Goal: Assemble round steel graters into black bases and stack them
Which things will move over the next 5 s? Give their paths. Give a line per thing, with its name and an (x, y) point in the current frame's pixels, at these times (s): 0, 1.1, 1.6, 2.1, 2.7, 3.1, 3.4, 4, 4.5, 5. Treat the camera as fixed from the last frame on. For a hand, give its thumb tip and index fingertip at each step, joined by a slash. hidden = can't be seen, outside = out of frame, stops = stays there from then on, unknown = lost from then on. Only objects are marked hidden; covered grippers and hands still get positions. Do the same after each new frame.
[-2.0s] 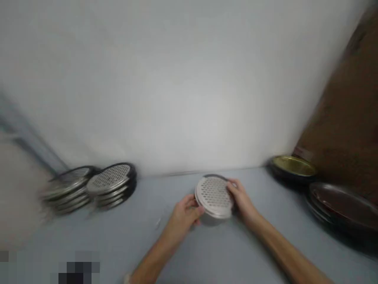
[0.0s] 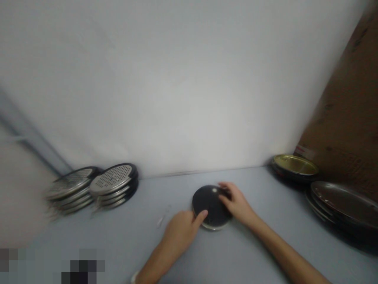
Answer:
small metal clip: (161, 221) hidden hidden hidden (205, 213) (202, 216) hidden hidden hidden hidden
left hand: (206, 212)/(198, 231) (162, 223)/(173, 218) (165, 225)/(175, 220) (169, 220)/(179, 216) (204, 209)/(203, 206) (209, 212)/(207, 212) (179, 203)/(180, 200) (163, 212)/(169, 205) (159, 215)/(166, 210) (163, 214)/(169, 213)
right hand: (222, 195)/(218, 185) (221, 190)/(220, 186) (222, 190)/(220, 187) (225, 188)/(222, 186) (208, 211)/(203, 204) (203, 216)/(203, 219) (209, 200)/(209, 199) (211, 197)/(212, 198) stops

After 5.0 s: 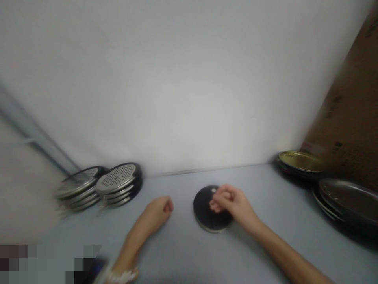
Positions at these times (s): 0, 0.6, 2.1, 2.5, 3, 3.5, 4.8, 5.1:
left hand: (167, 211)/(172, 211) (207, 203)/(208, 203) (209, 205)/(208, 206) (210, 207)/(210, 207) (205, 201)/(205, 200) (207, 205)/(203, 198) (209, 211)/(213, 213) (210, 211)/(214, 213)
right hand: (214, 196)/(217, 197) (209, 202)/(210, 200) (207, 207)/(210, 211) (207, 207)/(211, 211) (211, 206)/(209, 209) (210, 206)/(208, 207) (213, 203)/(210, 207) (213, 204)/(211, 209)

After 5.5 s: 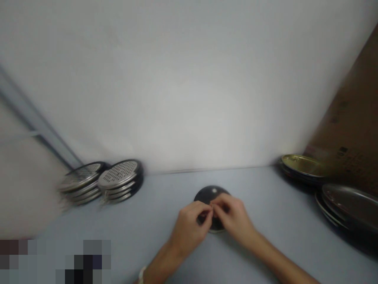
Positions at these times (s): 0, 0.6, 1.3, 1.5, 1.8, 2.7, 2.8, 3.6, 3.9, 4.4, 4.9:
left hand: (210, 212)/(214, 214) (208, 212)/(212, 215) (206, 210)/(210, 213) (206, 210)/(209, 214) (204, 210)/(207, 216) (207, 206)/(209, 212) (207, 206)/(209, 212) (206, 207)/(206, 211) (208, 208)/(209, 212) (206, 206)/(208, 210) (210, 211)/(210, 216)

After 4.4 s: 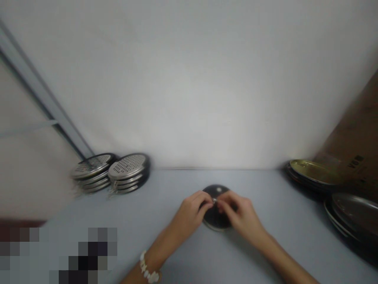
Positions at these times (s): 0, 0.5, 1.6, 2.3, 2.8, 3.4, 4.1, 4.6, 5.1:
round steel grater with black base: (219, 207) (219, 207) (219, 207) (219, 207) (219, 207) (219, 207) (213, 189) (169, 179) (169, 178)
small metal clip: (215, 200) (216, 200) hidden (218, 222) (217, 223) (223, 222) hidden hidden hidden
left hand: (211, 204)/(213, 208) (214, 208)/(215, 213) (215, 205)/(216, 204) (212, 221)/(220, 224) (214, 221)/(218, 228) (220, 223)/(223, 227) (208, 197)/(209, 189) (164, 180)/(160, 177) (159, 180)/(150, 173)
right hand: (219, 200)/(218, 206) (220, 198)/(218, 203) (213, 206)/(217, 214) (225, 224)/(222, 232) (226, 227)/(222, 235) (230, 226)/(227, 234) (220, 211)/(209, 207) (227, 203)/(222, 204) (226, 206)/(221, 207)

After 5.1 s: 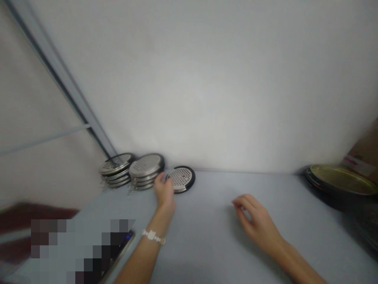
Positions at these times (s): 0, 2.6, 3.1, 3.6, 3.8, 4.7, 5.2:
gold round metal lid: (343, 179) (339, 175) (336, 174) (332, 174) (330, 173) (318, 169) (236, 171)
round steel grater with black base: hidden (328, 184) (325, 183) (322, 182) (321, 182) (313, 182) (242, 184)
left hand: (172, 178)/(164, 172) (185, 175)/(184, 172) (186, 176)/(185, 173) (189, 177)/(188, 174) (189, 177)/(188, 175) (190, 178)/(190, 175) (196, 177)/(195, 176)
right hand: (239, 207)/(233, 208) (318, 182)/(331, 183) unknown

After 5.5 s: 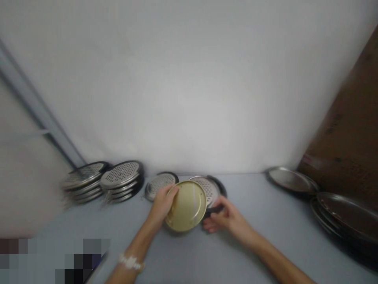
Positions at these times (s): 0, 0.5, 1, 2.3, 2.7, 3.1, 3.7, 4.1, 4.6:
gold round metal lid: (185, 206) (187, 207) (161, 215) (213, 261) stops
round steel grater with black base: (209, 194) (214, 196) (213, 197) (214, 200) stops
perforated steel disc: (206, 192) (212, 196) (210, 196) (212, 200) (211, 201) (211, 202) (212, 200) (211, 202) (217, 266)
left hand: (180, 187)/(182, 188) (180, 191)/(183, 188) (165, 184)/(165, 191) (206, 210)/(210, 212) (207, 213)/(209, 216) (208, 211)/(208, 212) (207, 211)/(209, 209) (197, 194)/(196, 188) (212, 234)/(217, 233)
right hand: (211, 214)/(215, 209) (221, 197)/(224, 202) (224, 201)/(225, 208) (227, 203)/(227, 208) (226, 203)/(226, 208) (229, 197)/(226, 202) (224, 195)/(225, 201) (228, 196)/(228, 203) (234, 190)/(233, 198)

